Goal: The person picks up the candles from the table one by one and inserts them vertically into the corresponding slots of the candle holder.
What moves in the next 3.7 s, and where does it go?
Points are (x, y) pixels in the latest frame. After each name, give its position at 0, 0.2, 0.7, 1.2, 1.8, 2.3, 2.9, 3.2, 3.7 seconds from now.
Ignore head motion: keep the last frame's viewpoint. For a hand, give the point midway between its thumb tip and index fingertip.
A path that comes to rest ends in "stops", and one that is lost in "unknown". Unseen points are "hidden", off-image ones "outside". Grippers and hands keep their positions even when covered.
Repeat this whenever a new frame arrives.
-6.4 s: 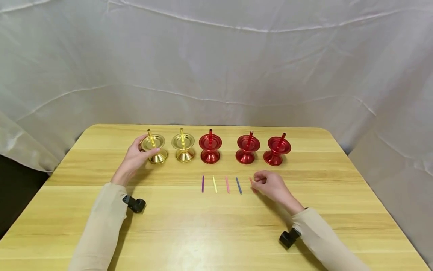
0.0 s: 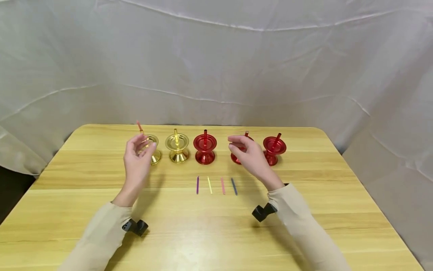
blue candle: (234, 186) (234, 186) (234, 186) (234, 186) (233, 184) (233, 181) (220, 165) (210, 153) (188, 128)
left hand: (150, 139) (163, 142) (174, 145) (175, 144) (177, 141) stops
right hand: (229, 142) (230, 152) (235, 166) (238, 177) (232, 185) (234, 185) (221, 165) (210, 153) (189, 127)

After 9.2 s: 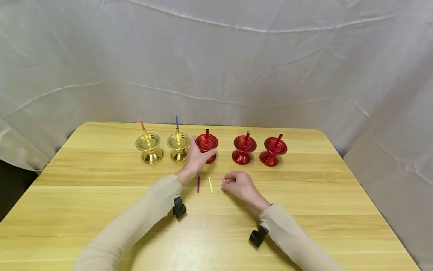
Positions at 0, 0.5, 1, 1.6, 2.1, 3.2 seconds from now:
pink candle: (223, 184) (223, 183) (221, 181) (224, 152) (220, 137) (208, 121)
right hand: (223, 183) (223, 186) (222, 182) (223, 151) (220, 136) (209, 121)

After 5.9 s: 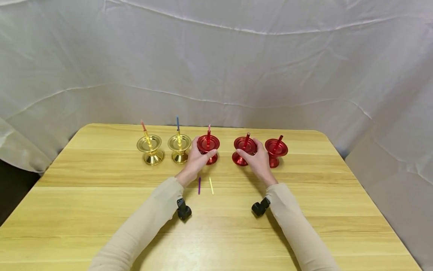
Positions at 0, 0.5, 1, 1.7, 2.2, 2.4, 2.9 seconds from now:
purple candle: (200, 185) (200, 185) (200, 185) (200, 185) (200, 183) (200, 180) (208, 161)
left hand: (209, 143) (207, 143) (204, 155) (199, 180) (202, 184) (199, 181) (209, 164)

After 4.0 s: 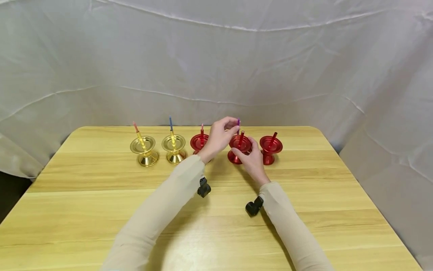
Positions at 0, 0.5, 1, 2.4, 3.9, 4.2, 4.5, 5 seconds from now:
left hand: (240, 124) (245, 122) (246, 122) (236, 134) (205, 181) (206, 182) (207, 182) (211, 185)
right hand: (242, 142) (242, 142) (242, 142) (243, 142) (264, 147) (276, 143) (279, 140) (275, 142)

